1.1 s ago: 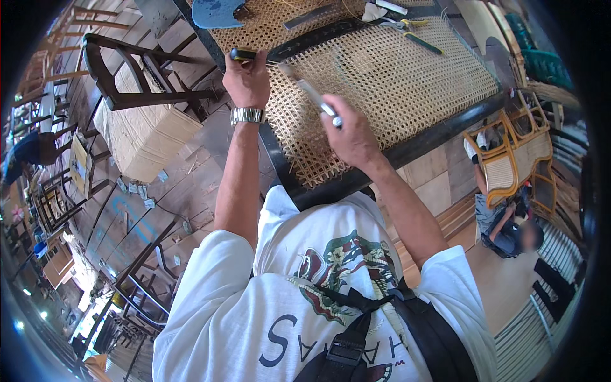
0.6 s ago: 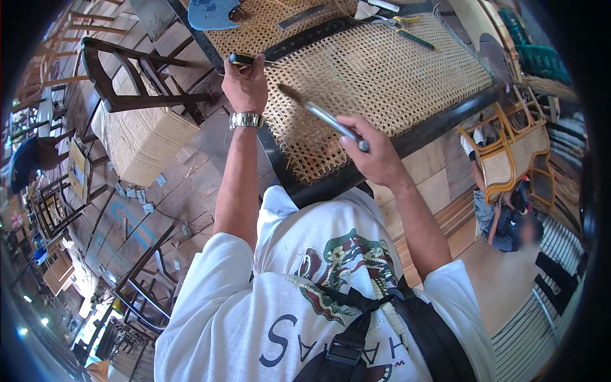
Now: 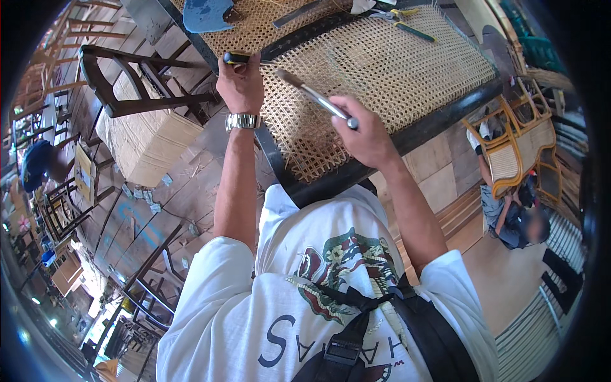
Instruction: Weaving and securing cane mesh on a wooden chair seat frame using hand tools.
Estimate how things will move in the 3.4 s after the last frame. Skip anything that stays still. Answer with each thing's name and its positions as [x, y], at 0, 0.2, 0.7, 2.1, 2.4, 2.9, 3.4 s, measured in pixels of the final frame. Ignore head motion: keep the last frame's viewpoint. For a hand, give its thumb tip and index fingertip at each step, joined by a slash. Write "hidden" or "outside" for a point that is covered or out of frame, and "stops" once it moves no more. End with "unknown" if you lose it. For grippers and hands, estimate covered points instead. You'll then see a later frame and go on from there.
black and yellow screwdriver: [245, 59] [250, 57] [258, 50] [265, 152] [270, 188] [275, 196] [250, 88]
metal-handled hammer: [317, 97] [327, 77] [316, 72] [409, 171] [409, 173] [415, 173] [334, 167]
left hand: [260, 54]/[244, 57] [264, 54]/[249, 57] [271, 49]/[255, 51] [268, 146]/[259, 141] [275, 183]/[264, 176] [280, 191]/[269, 186] [257, 84]/[243, 87]
right hand: [334, 117]/[332, 101] [341, 103]/[340, 87] [331, 89]/[331, 72] [424, 206]/[422, 183] [424, 201]/[421, 181] [427, 201]/[423, 181] [352, 191]/[344, 166]

